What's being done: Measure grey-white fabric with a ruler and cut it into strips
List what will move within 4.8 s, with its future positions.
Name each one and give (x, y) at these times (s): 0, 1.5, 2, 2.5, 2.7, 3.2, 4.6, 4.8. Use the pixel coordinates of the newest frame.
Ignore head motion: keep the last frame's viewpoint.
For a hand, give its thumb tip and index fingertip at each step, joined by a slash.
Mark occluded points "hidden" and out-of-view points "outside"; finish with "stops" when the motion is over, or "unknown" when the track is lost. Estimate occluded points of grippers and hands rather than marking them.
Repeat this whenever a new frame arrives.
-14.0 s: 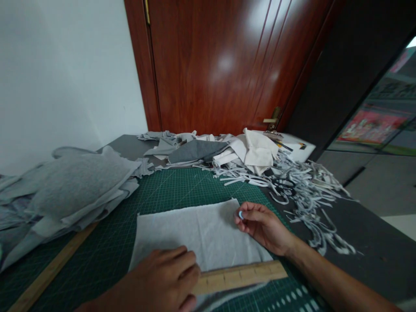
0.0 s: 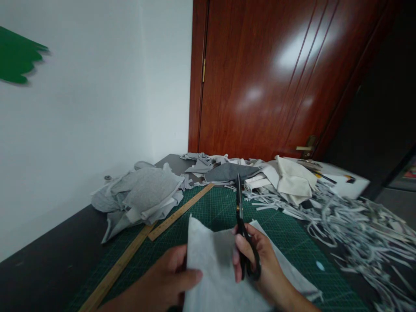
grey-white fabric piece: (228, 269) (223, 169) (233, 179) (234, 177) (229, 169) (224, 164) (240, 175) (240, 175)
black scissors: (242, 230) (238, 220) (240, 222) (239, 223) (237, 222) (240, 221) (249, 219) (249, 220)
left hand: (211, 273)/(217, 259) (226, 165)/(220, 147) (229, 172)/(224, 161) (231, 173)/(234, 153) (232, 172)/(230, 144) (234, 171)/(229, 136) (248, 186)/(243, 144) (248, 186)/(244, 145)
right hand: (234, 234)/(233, 237) (231, 237)/(228, 228) (232, 240)/(230, 234) (231, 244)/(229, 233) (232, 248)/(229, 233) (234, 245)/(230, 226) (245, 236)/(239, 226) (242, 237)/(239, 228)

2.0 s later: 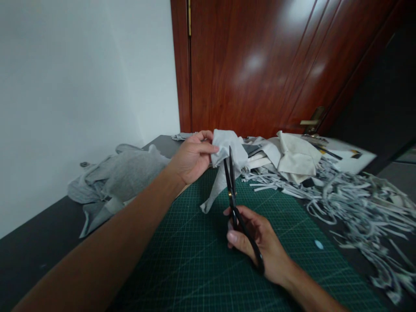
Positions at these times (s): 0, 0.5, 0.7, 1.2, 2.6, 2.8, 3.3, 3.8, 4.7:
grey-white fabric piece: (226, 160) (227, 159) (221, 149) (214, 142) (234, 155) (234, 156) (234, 156) (236, 157) (243, 160)
black scissors: (235, 210) (233, 210) (231, 209) (235, 207) (245, 206) stops
left hand: (221, 152)/(214, 138) (223, 153)/(227, 127) (224, 152)/(222, 116) (227, 151)/(220, 103) (245, 169)/(239, 114) (245, 169)/(240, 115) (244, 170)/(241, 114) (246, 172)/(241, 117) (246, 173)/(242, 119)
right hand: (224, 234)/(223, 223) (224, 237)/(222, 220) (224, 242)/(222, 221) (227, 238)/(223, 213) (240, 228)/(234, 214) (237, 229)/(234, 216) (238, 230)/(235, 214) (240, 228)/(236, 213) (233, 226)/(236, 219)

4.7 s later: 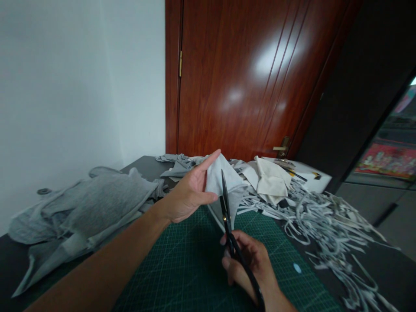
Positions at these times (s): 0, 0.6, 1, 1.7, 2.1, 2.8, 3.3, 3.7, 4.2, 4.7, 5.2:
grey-white fabric piece: (225, 186) (218, 188) (218, 185) (220, 184) (220, 184) (221, 185) (222, 185) (222, 185) (229, 187) (217, 196) (212, 198)
left hand: (225, 201)/(222, 151) (226, 201)/(221, 150) (226, 191)/(222, 152) (223, 188)/(220, 147) (226, 193)/(224, 148) (227, 194)/(225, 148) (225, 195)/(220, 145) (224, 200)/(221, 146) (221, 189)/(217, 151) (213, 167)/(206, 169) (209, 166)/(204, 166)
right hand: (216, 259)/(220, 250) (216, 255)/(219, 251) (218, 252)/(219, 251) (218, 257)/(218, 252) (218, 256)/(219, 246) (218, 256)/(220, 249) (214, 256)/(217, 250) (216, 255)/(221, 247) (216, 254)/(219, 250) (215, 259)/(216, 255) (214, 264)/(214, 258)

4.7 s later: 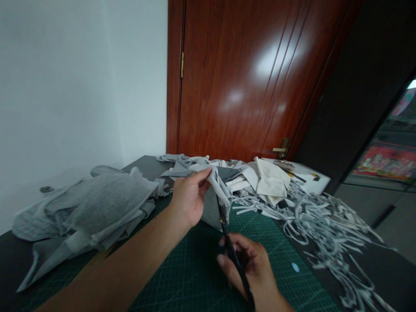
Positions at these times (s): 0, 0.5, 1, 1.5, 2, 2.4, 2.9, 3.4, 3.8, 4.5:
grey-white fabric piece: (217, 196) (213, 197) (208, 187) (209, 173) (214, 179) (214, 180) (215, 184) (216, 184) (216, 190) (220, 189)
left hand: (213, 167)/(207, 169) (210, 166)/(205, 166) (209, 167)/(204, 152) (213, 178)/(206, 147) (218, 183)/(216, 152) (218, 187)/(221, 155) (219, 192)/(223, 159) (218, 192)/(222, 158) (220, 166)/(217, 163) (215, 172)/(211, 164)
right hand: (215, 257)/(216, 254) (214, 262)/(214, 257) (211, 269)/(214, 255) (217, 271)/(219, 246) (217, 269)/(220, 244) (218, 268)/(221, 245) (217, 263)/(219, 249) (217, 258)/(218, 255) (215, 261)/(218, 255) (217, 263)/(220, 251)

